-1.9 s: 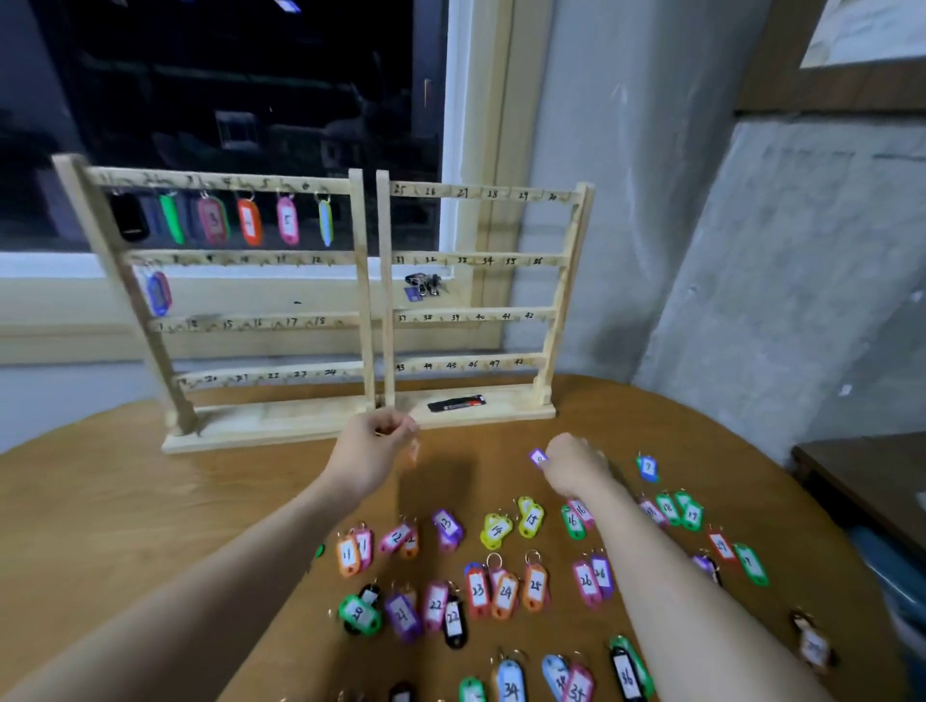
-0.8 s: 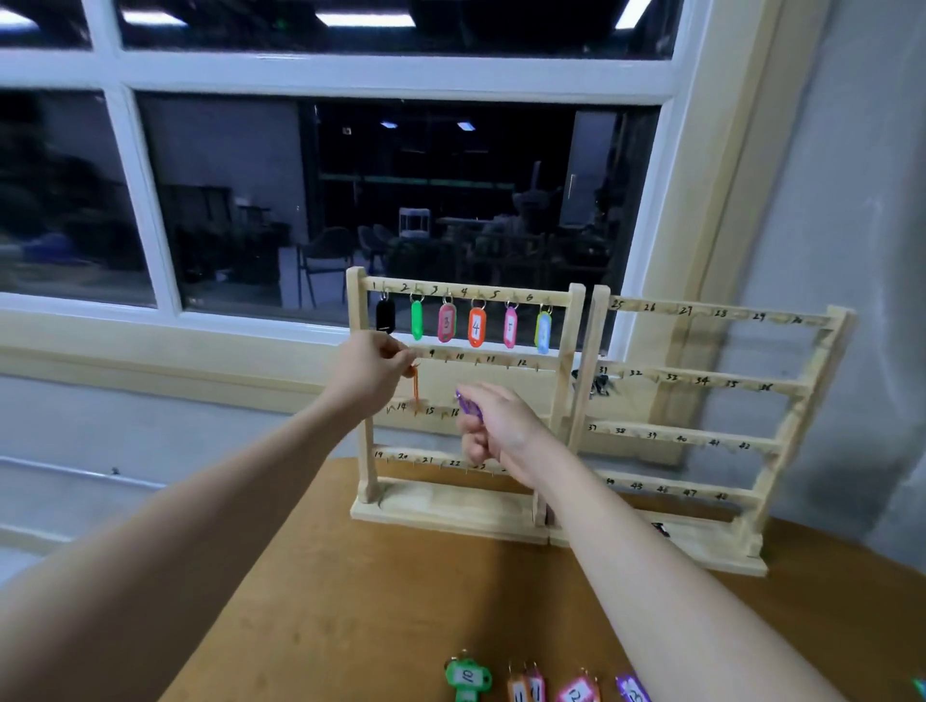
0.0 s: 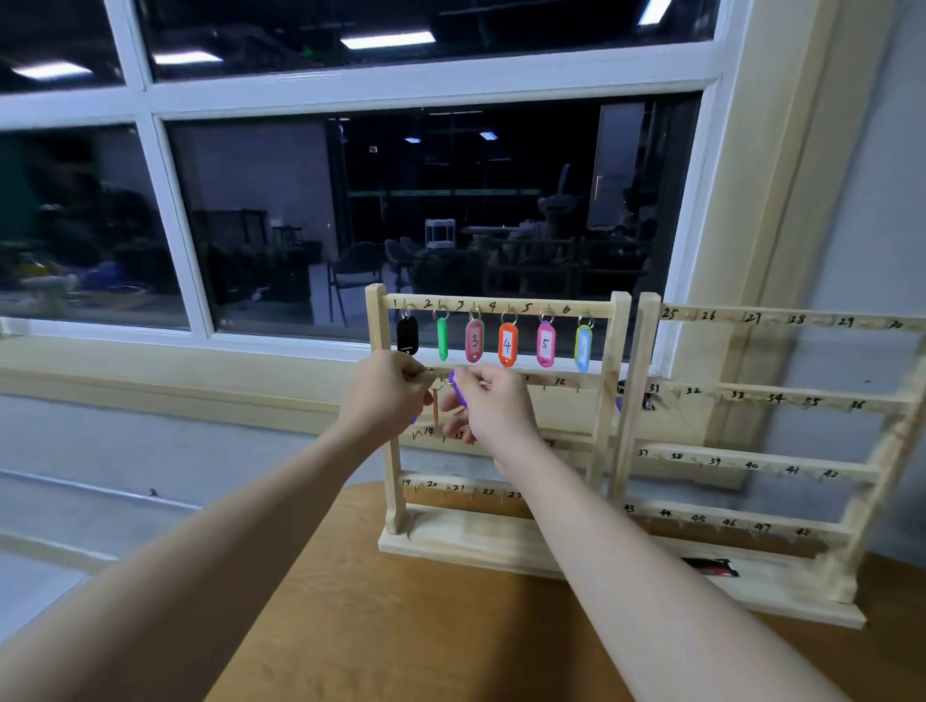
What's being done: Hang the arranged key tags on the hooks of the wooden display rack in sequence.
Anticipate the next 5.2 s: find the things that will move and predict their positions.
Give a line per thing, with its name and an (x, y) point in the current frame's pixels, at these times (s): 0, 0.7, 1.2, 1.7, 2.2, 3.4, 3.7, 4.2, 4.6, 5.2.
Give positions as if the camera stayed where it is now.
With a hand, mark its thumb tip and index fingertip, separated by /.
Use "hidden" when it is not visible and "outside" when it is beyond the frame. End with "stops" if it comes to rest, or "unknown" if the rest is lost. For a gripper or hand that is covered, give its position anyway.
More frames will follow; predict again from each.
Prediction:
purple key tag 8: (457, 388) (436, 382) (440, 382) (450, 405) stops
left hand: (430, 371)/(431, 394) (413, 394)/(414, 415) (406, 405)/(409, 419) (400, 418)/(403, 431) (508, 464)/(510, 480) outside outside outside outside outside
right hand: (463, 372)/(449, 388) (444, 366)/(431, 396) (451, 366)/(439, 398) (456, 403)/(446, 424) (631, 487)/(618, 507) outside outside outside outside outside

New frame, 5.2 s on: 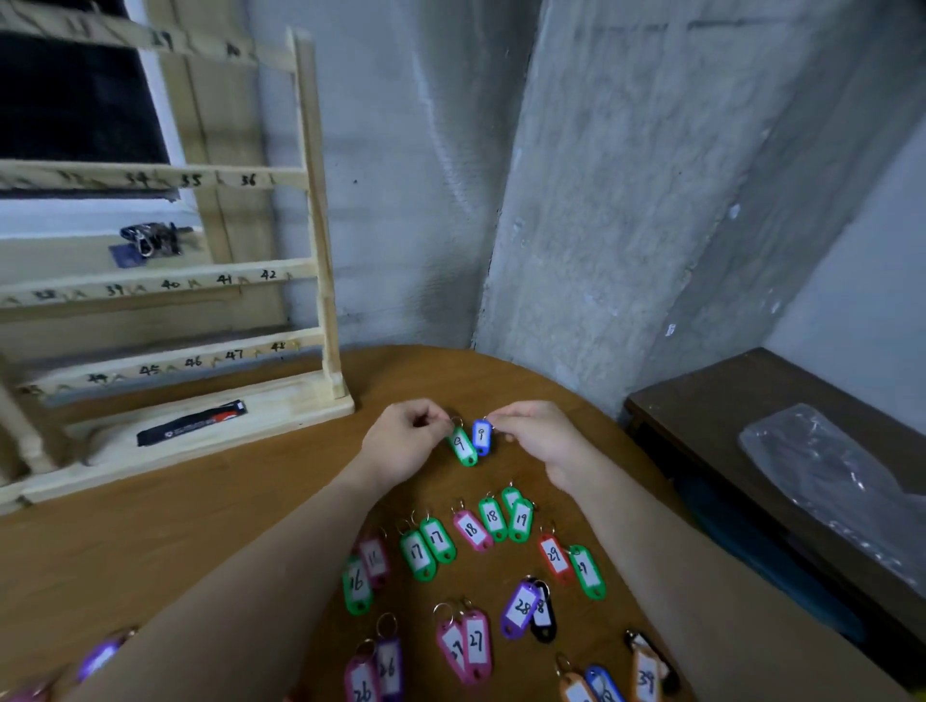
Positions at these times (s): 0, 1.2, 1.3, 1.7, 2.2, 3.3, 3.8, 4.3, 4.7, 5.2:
green key tag 9: (463, 446) outside outside outside outside outside outside outside outside hidden
blue key tag 9: (482, 437) outside outside outside outside outside outside stops
left hand: (451, 420)/(454, 429) outside outside outside outside outside outside outside outside outside
right hand: (491, 420)/(483, 420) outside outside outside outside outside outside outside outside outside

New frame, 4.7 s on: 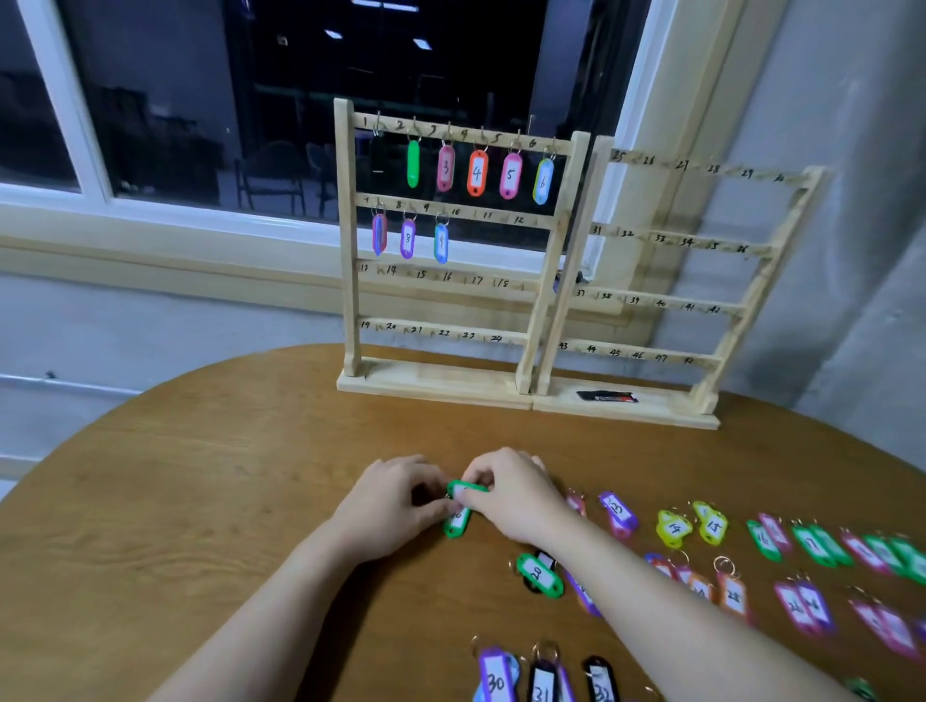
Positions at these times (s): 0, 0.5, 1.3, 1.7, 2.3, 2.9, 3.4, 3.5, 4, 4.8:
green key tag 10: (457, 518) (443, 495) (462, 323) (460, 255) (458, 258) (458, 262) (476, 228) (483, 228) (484, 236) (491, 227)
green key tag 10: (466, 491) (499, 447) (509, 308) (492, 239) (480, 232) (477, 244) stops
left hand: (460, 502)/(454, 493) (433, 463)/(434, 480) (454, 298)/(454, 302) (444, 226)/(449, 227) (448, 227)/(452, 229) (448, 232)/(452, 235) (472, 194)/(477, 203) (475, 194)/(479, 203) (472, 203)/(475, 213) (468, 203)/(482, 215)
right hand: (450, 484)/(459, 496) (491, 445)/(476, 452) (508, 286)/(492, 313) (495, 222)/(476, 238) (483, 225)/(467, 232) (479, 232)/(463, 250) (523, 293)/(514, 311) (530, 302)/(523, 323) (555, 336)/(550, 361) (555, 353)/(552, 376)

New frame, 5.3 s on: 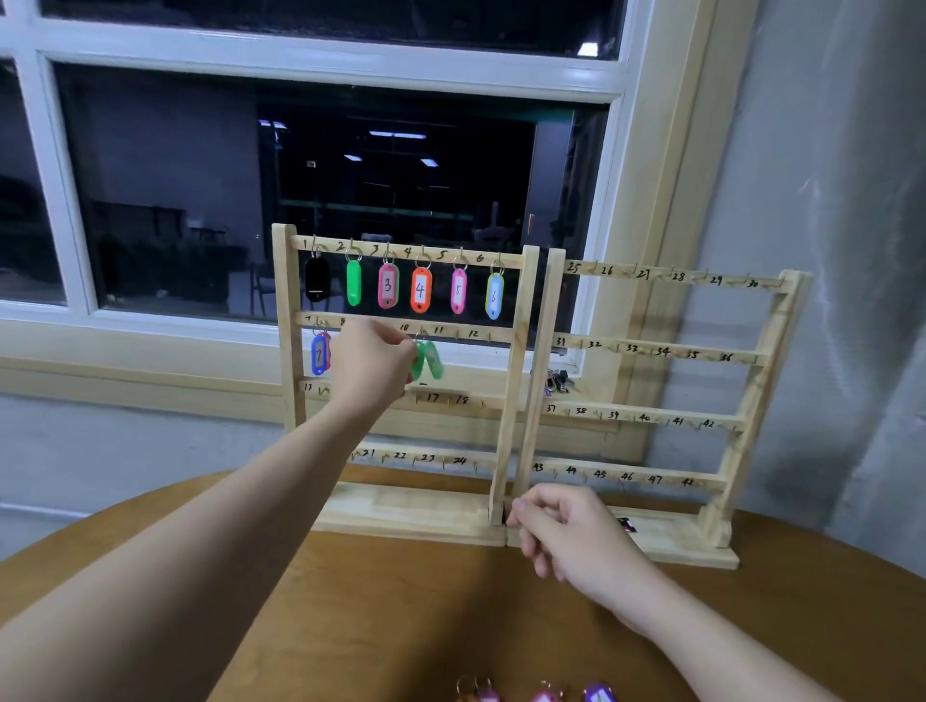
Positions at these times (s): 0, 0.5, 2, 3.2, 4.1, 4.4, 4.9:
orange key tag 11: outside outside outside (422, 676) (418, 673) (422, 675) (443, 424)
pink key tag 11: outside outside outside (465, 649) (489, 656) (493, 625) (487, 425)
left hand: (400, 346)/(415, 356) (440, 576)/(441, 581) (457, 679)/(459, 692) (427, 618)/(431, 644) (431, 626)/(426, 648) (426, 614)/(425, 634) (440, 385)/(445, 400)
right hand: (519, 501)/(512, 531) (509, 601)/(516, 626) (465, 698)/outside (466, 629)/(465, 673) (483, 636)/(464, 649) (486, 608)/(469, 623) (479, 430)/(470, 436)

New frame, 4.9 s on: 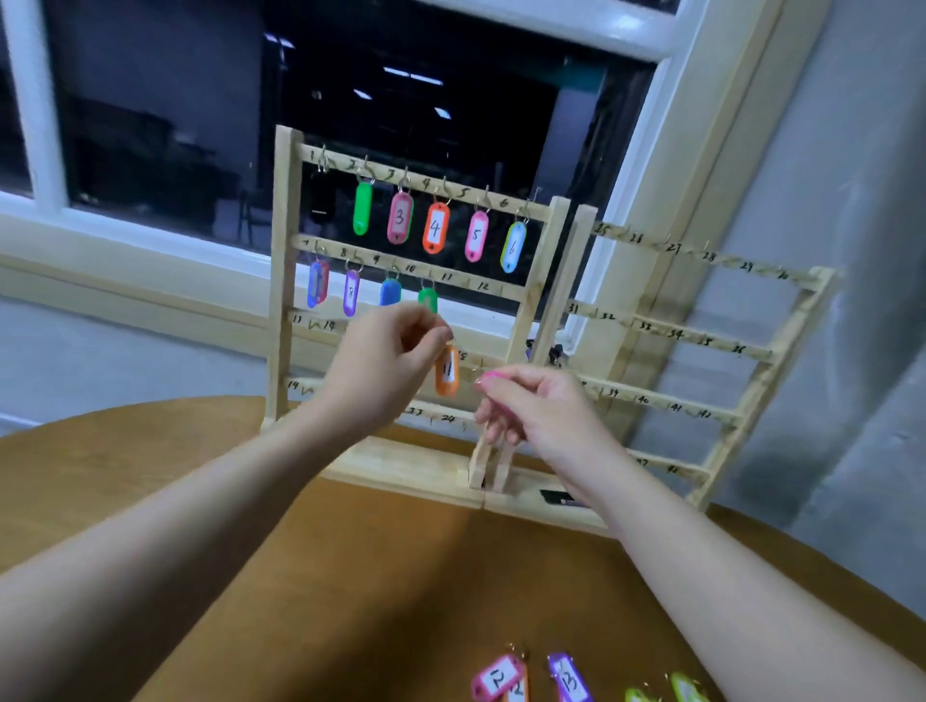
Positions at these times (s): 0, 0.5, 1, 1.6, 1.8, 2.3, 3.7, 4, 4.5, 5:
orange key tag 11: (447, 369) (427, 303) (440, 297) (461, 311) stops
pink key tag 11: (492, 378) (476, 295) (481, 300) (488, 310) (485, 313) (480, 313) hidden hidden hidden hidden
pink key tag 12: (496, 677) (496, 677) (496, 677) (496, 677) (496, 677) (496, 677) (467, 693) outside (465, 689) (484, 558)
orange key tag 12: (517, 690) (517, 690) (517, 690) (517, 690) (517, 690) (517, 690) (533, 660) (560, 622) (556, 639) (561, 547)
left hand: (446, 329)/(448, 346) (446, 262)/(436, 268) (453, 252)/(446, 266) (462, 257)/(457, 279) (459, 262)/(449, 286) (424, 486)/(421, 499) (478, 643)/(471, 666) outside/(483, 667) outside/(468, 683) (490, 560)/(484, 575)
right hand: (480, 383)/(469, 388) (466, 294)/(457, 293) (473, 295)/(457, 297) (478, 296)/(456, 324) (483, 311)/(461, 328) (514, 461)/(505, 492) (545, 682)/outside (558, 616)/(540, 614) (550, 613)/(530, 622) (567, 533)/(545, 547)

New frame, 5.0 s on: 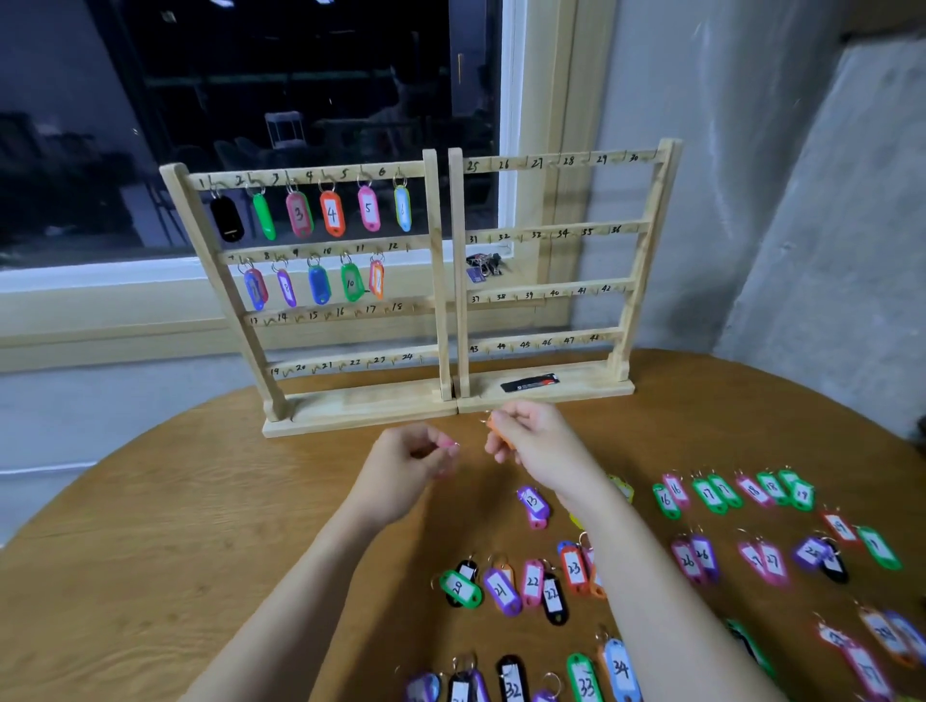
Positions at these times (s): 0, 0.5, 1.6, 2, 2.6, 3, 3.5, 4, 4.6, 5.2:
pink key tag 12: (450, 450) (386, 308) hidden hidden (408, 276) stops
orange key tag 12: (496, 427) hidden (422, 262) (422, 269) hidden hidden hidden hidden hidden hidden
purple key tag 13: (532, 502) (532, 502) (532, 502) (532, 502) (532, 502) (532, 502) (528, 495) (579, 492) (578, 504) (532, 489)
pink key tag 13: (537, 520) (537, 520) (537, 520) (537, 520) (537, 520) (537, 520) (537, 520) (546, 508) (538, 511) (455, 498)
left hand: (453, 450)/(452, 461) (390, 286)/(395, 295) (397, 246)/(402, 245) (401, 259)/(409, 275) (449, 430)/(456, 439) (510, 484)/(514, 484) (494, 482)/(505, 485) (532, 492)/(525, 490) (531, 486)/(527, 493) (449, 469)/(452, 486)
right hand: (499, 416)/(486, 430) (466, 292)/(455, 302) (419, 259)/(406, 270) (431, 280)/(423, 299) (541, 430)/(534, 444) (558, 484)/(562, 496) (515, 493)/(539, 497) (576, 484)/(570, 487) (580, 499)/(573, 514) (513, 485)/(506, 502)

